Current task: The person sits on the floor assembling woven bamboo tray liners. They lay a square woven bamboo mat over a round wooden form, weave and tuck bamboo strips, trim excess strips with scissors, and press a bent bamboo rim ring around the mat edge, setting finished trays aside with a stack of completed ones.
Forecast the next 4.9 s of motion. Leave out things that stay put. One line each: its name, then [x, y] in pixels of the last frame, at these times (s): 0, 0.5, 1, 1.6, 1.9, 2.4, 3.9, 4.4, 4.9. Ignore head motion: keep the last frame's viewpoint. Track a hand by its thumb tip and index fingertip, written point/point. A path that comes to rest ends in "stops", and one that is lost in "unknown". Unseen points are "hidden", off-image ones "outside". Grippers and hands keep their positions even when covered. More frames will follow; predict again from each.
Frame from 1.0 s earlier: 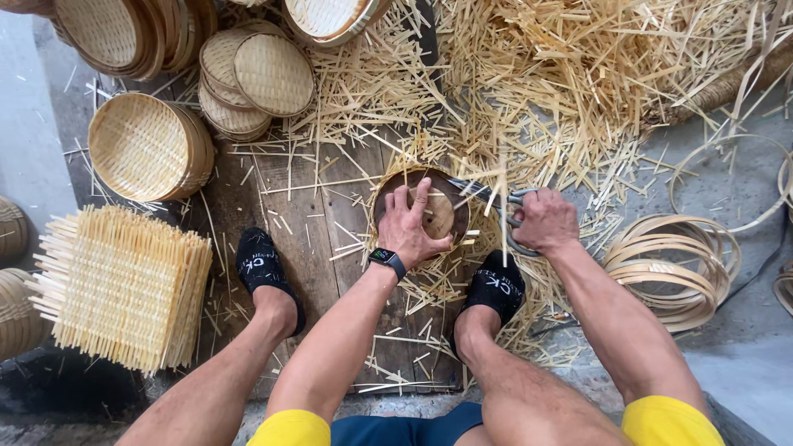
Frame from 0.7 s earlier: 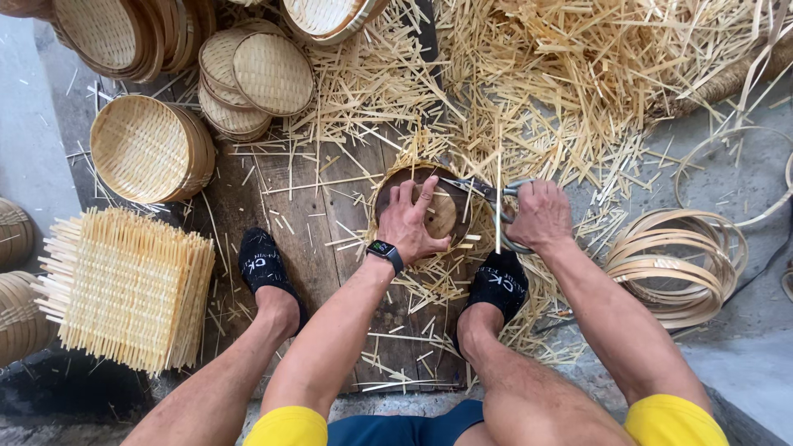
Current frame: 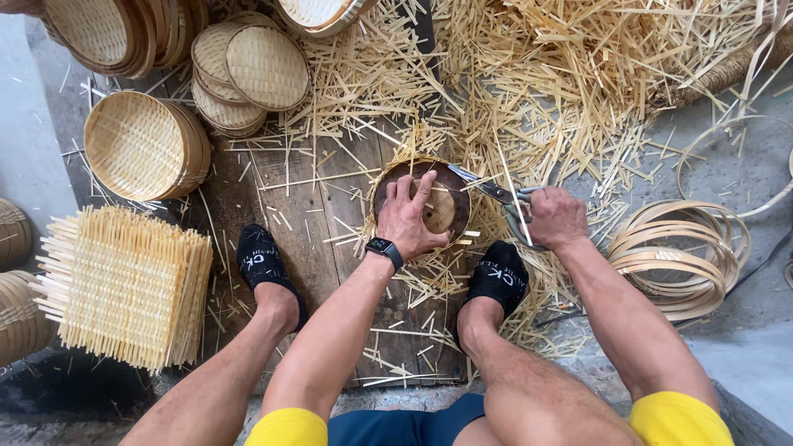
large metal scissors: [506, 198] [502, 189] [489, 184] [496, 185] [492, 182] [490, 187] [491, 193] [492, 191] [545, 164]
left hand: [443, 235]/[434, 170] [453, 228]/[409, 170] [437, 249]/[439, 178] [427, 246]/[436, 182] [445, 246]/[436, 182] [417, 251]/[446, 193] [435, 238]/[430, 177] [424, 253]/[447, 199] [418, 177]/[395, 153]
right hand: [514, 207]/[538, 205] [510, 202]/[536, 192] [504, 201]/[529, 191] [524, 187]/[531, 189] [514, 198]/[527, 184] [512, 188]/[525, 190] [515, 196]/[527, 200] [522, 193]/[531, 195] [539, 212]/[572, 180]

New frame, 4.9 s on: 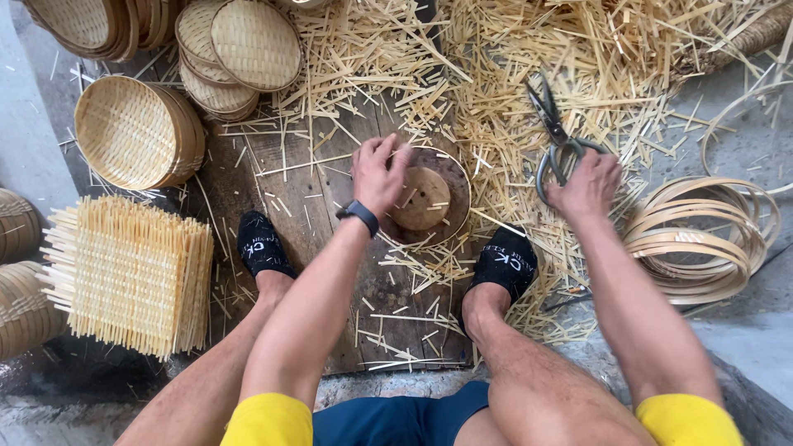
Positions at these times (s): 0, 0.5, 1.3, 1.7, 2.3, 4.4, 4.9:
round dark wooden form: [420, 197] [430, 204] [425, 200] [425, 205] [431, 192] [334, 171] [334, 171]
round rimmed woven bamboo tray: [421, 197] [432, 204] [425, 202] [425, 207] [418, 179] [95, 103] [61, 111]
square woven bamboo mat: [121, 275] [121, 275] [121, 275] [121, 275] [121, 275] [121, 275] [86, 249]
left hand: [421, 156]/[397, 131] [441, 156]/[427, 151] [386, 185]/[376, 183] [401, 235]/[399, 229] [411, 211]/[402, 187] [166, 130]/[173, 129] [180, 262]/[92, 243]
right hand: [551, 190]/[588, 156] [467, 191]/[476, 194] [470, 202]/[476, 204] [468, 223]/[472, 221] [456, 202]/[467, 172] [502, 151]/[492, 142] unknown

